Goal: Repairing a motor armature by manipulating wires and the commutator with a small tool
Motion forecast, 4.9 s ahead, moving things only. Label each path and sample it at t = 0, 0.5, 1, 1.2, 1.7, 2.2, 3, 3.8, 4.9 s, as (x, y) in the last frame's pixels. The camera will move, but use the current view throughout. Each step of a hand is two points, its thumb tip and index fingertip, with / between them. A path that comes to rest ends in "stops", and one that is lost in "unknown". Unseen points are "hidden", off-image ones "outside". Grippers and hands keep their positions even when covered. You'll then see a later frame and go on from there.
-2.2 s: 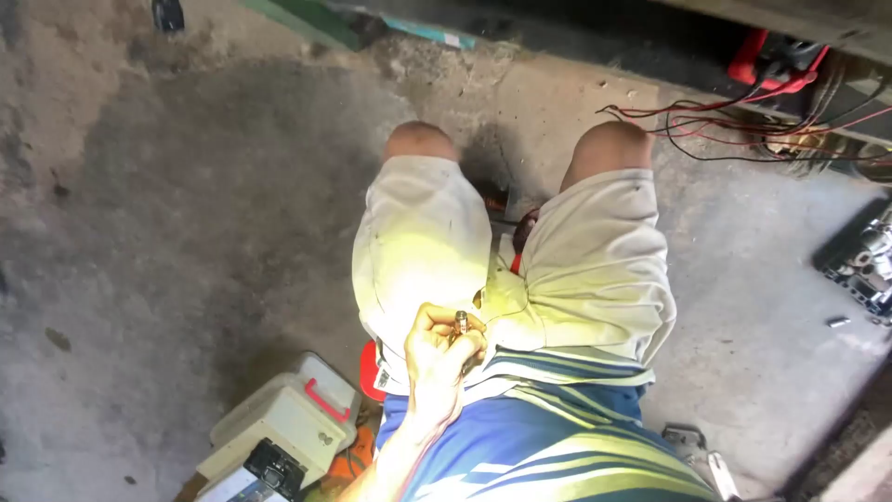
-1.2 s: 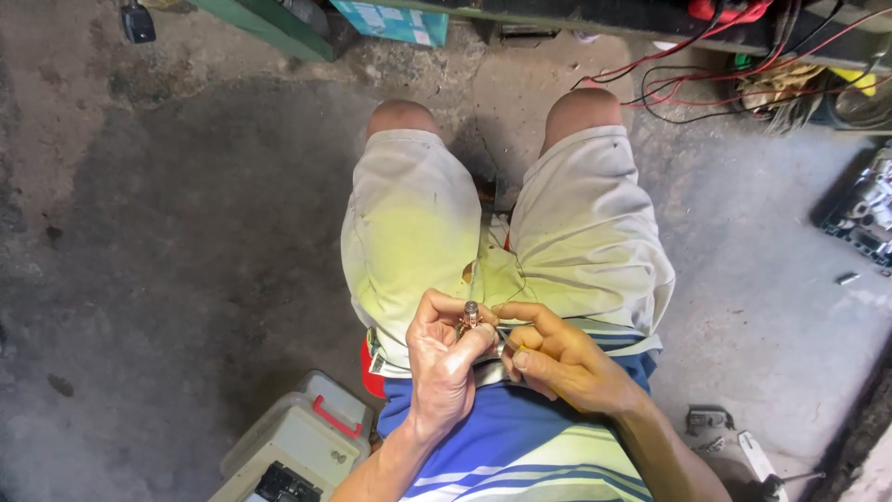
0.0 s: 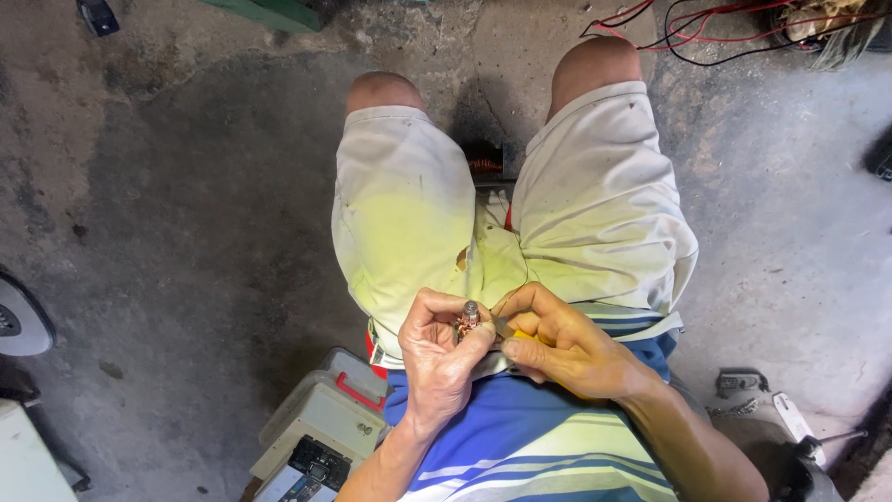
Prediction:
small copper-wound motor armature: (467, 322) (479, 327) (491, 315) (491, 312) (493, 314) (495, 308) stops
yellow utility knife: (524, 337) (534, 337) (557, 341) (567, 343) (648, 381) (651, 359) (651, 350) stops
left hand: (489, 325)/(469, 316) (499, 324)/(483, 317) (511, 321)/(491, 312) (512, 318)/(493, 309) (512, 324)/(492, 313) (520, 317)/(501, 302) (521, 313)/(495, 298) stops
right hand: (508, 347)/(498, 324) (519, 338)/(507, 323) (554, 349)/(541, 332) (531, 338)/(524, 308) (543, 332)/(539, 319) (540, 317)/(533, 303) (533, 309)/(535, 304) stops

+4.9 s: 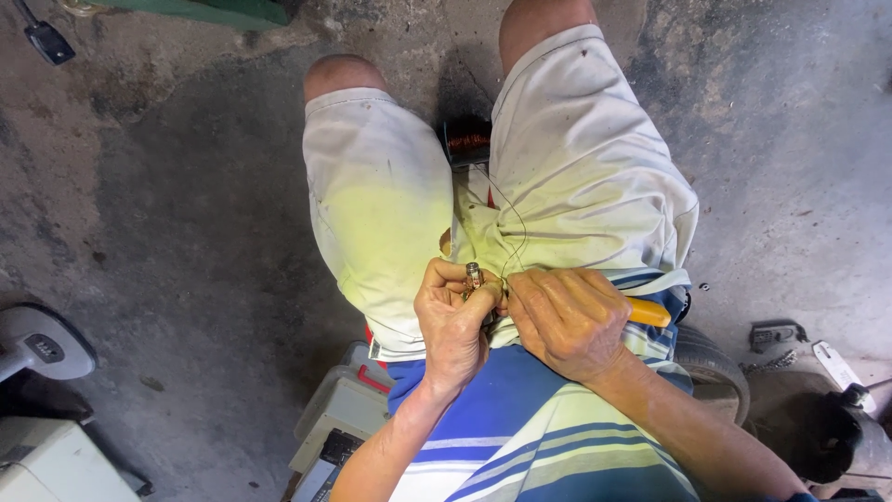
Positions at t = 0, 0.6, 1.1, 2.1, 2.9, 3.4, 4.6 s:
small copper-wound motor armature: (474, 283) (468, 285) (436, 298) (413, 296) (441, 296) (445, 295) (450, 298)
yellow utility knife: (638, 311) (647, 309) (621, 293) (564, 239) (596, 293) (598, 288) (604, 283)
left hand: (499, 290)/(471, 279) (494, 291)/(466, 282) (462, 304)/(430, 297) (444, 296)/(410, 291) (470, 301)/(443, 287) (472, 300)/(447, 286) (475, 299)/(453, 286)
right hand: (510, 288)/(510, 280) (515, 293)/(519, 287) (497, 298)/(485, 296) (436, 274)/(422, 257) (482, 302)/(466, 288) (470, 297)/(473, 288) (476, 308)/(479, 293)

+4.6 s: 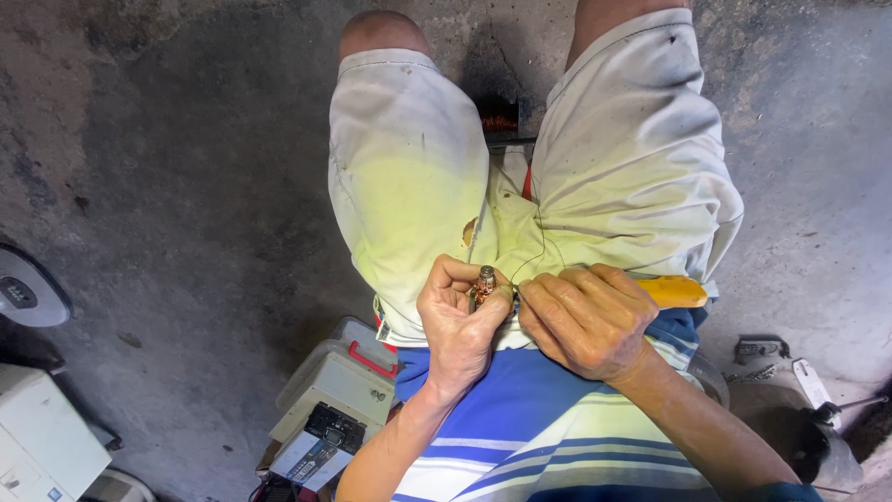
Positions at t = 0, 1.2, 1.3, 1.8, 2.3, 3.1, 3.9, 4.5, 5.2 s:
small copper-wound motor armature: (482, 289) (486, 291) (486, 293) (490, 294) (487, 294) (460, 307) (445, 299) (448, 303) (453, 308)
yellow utility knife: (661, 291) (669, 299) (670, 301) (671, 311) (667, 309) (642, 331) (624, 319) (626, 318) (631, 325)
left hand: (508, 293)/(487, 276) (502, 292)/(487, 281) (503, 293)/(489, 281) (505, 295)/(494, 285) (503, 294)/(493, 285) (478, 301)/(458, 284) (479, 306)/(448, 288) (481, 304)/(454, 290) (483, 304)/(461, 291)
right hand: (517, 303)/(520, 288) (524, 303)/(526, 288) (527, 301)/(530, 286) (531, 303)/(531, 288) (528, 304)/(529, 292) (506, 315)/(497, 305) (476, 315)/(482, 309) (483, 315)/(486, 305) (487, 314)/(502, 317)

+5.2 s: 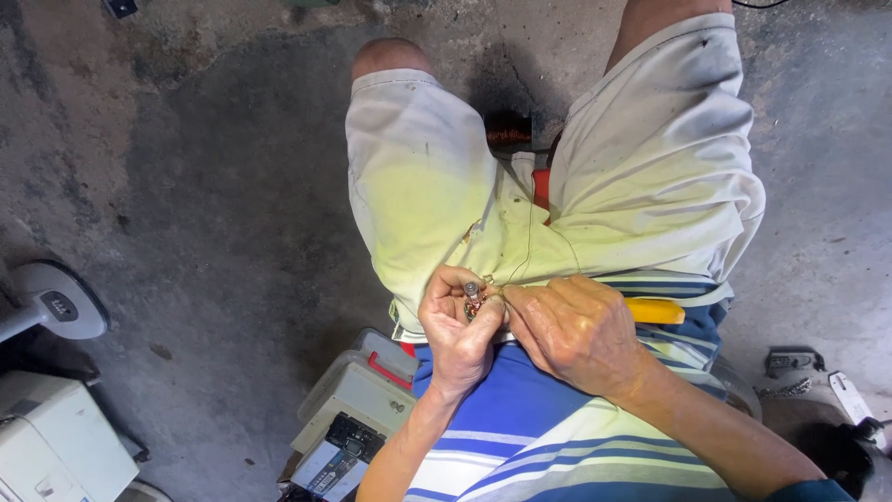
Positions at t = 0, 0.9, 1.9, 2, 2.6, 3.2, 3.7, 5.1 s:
small copper-wound motor armature: (472, 303) (469, 296) (383, 274) (369, 263) (430, 247) (442, 252) (443, 259) (448, 262)
yellow utility knife: (645, 310) (654, 306) (622, 164) (633, 139) (505, 206) (584, 222) (596, 235) (608, 246)
left hand: (501, 299)/(480, 286) (500, 296)/(476, 285) (433, 270)/(390, 263) (418, 263)/(376, 257) (467, 251)/(437, 235) (473, 251)/(443, 240) (476, 260)/(443, 243) (481, 260)/(451, 252)
right hand: (505, 303)/(519, 307) (514, 306)/(518, 289) (450, 295)/(432, 263) (416, 249)/(409, 242) (461, 219)/(481, 233) (483, 256)/(473, 248) (469, 249)/(471, 239) (480, 252)/(480, 243)

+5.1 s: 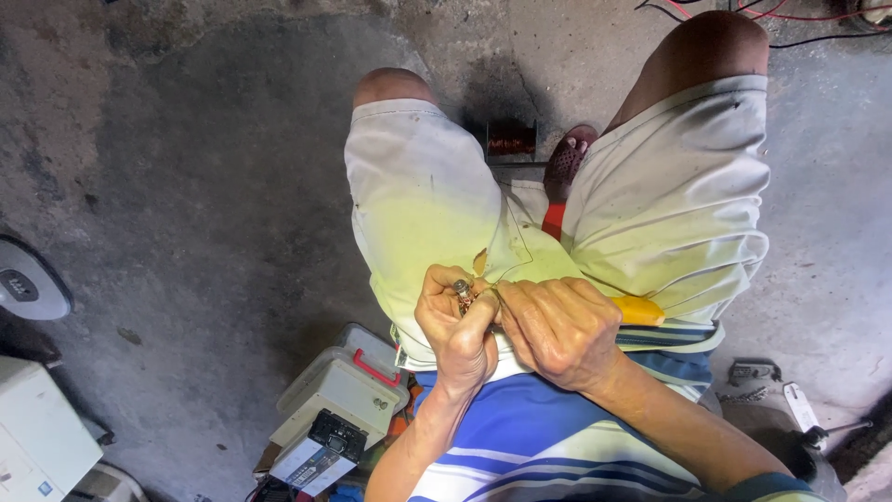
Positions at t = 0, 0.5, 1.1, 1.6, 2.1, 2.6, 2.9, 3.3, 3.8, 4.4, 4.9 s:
small copper-wound motor armature: (466, 300) (467, 301) (469, 301) (470, 300) (469, 304) (448, 311) (446, 317) (462, 325) (445, 314) stops
yellow utility knife: (633, 310) (635, 311) (642, 313) (646, 320) (653, 310) (642, 298) (635, 298) (572, 289) (562, 296) (621, 313) (623, 312)
left hand: (498, 299)/(469, 291) (495, 297)/(466, 292) (499, 296)/(469, 294) (499, 293)/(470, 292) (498, 297)/(470, 293) (477, 310)/(451, 296) (478, 316)/(455, 301) (492, 323)/(467, 311) (474, 311)/(445, 298) (479, 313)/(450, 302) (481, 316)/(453, 306)
right hand: (504, 302)/(504, 290) (504, 302)/(505, 290) (509, 301)/(510, 291) (511, 302)/(514, 294) (515, 306)/(517, 306) (515, 304)/(502, 304) (509, 327)/(508, 339) (499, 291)/(509, 296) (527, 302)/(523, 282) (492, 315)/(488, 304) (494, 321)/(491, 309)

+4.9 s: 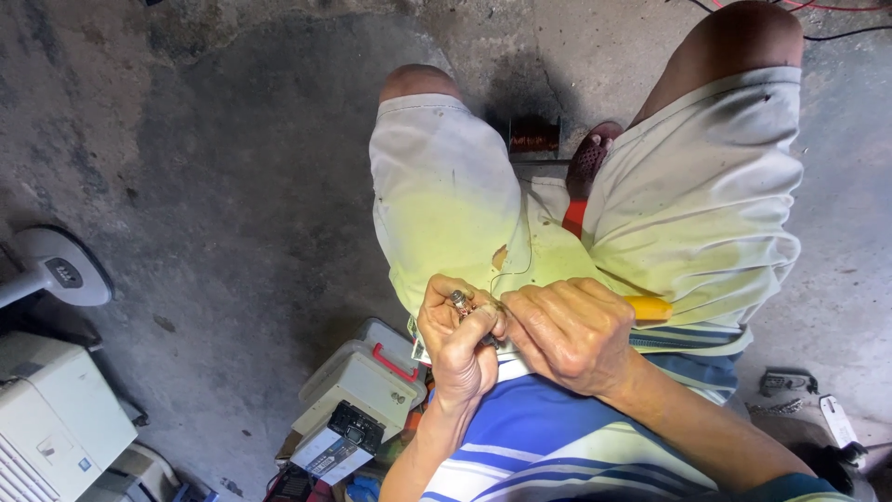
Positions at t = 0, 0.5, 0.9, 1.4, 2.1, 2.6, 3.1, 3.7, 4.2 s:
yellow utility knife: (641, 308) (643, 305) (644, 307) (644, 304) (647, 308) (651, 304) (644, 289) (590, 289) (646, 313)
right hand: (509, 314)/(507, 302) (506, 316)/(508, 306) (506, 306)/(509, 294) (506, 311)/(508, 300) (507, 311)/(510, 299) (511, 320)/(510, 312) (521, 314)/(501, 302) (522, 288)/(523, 274) (522, 310)/(512, 298)

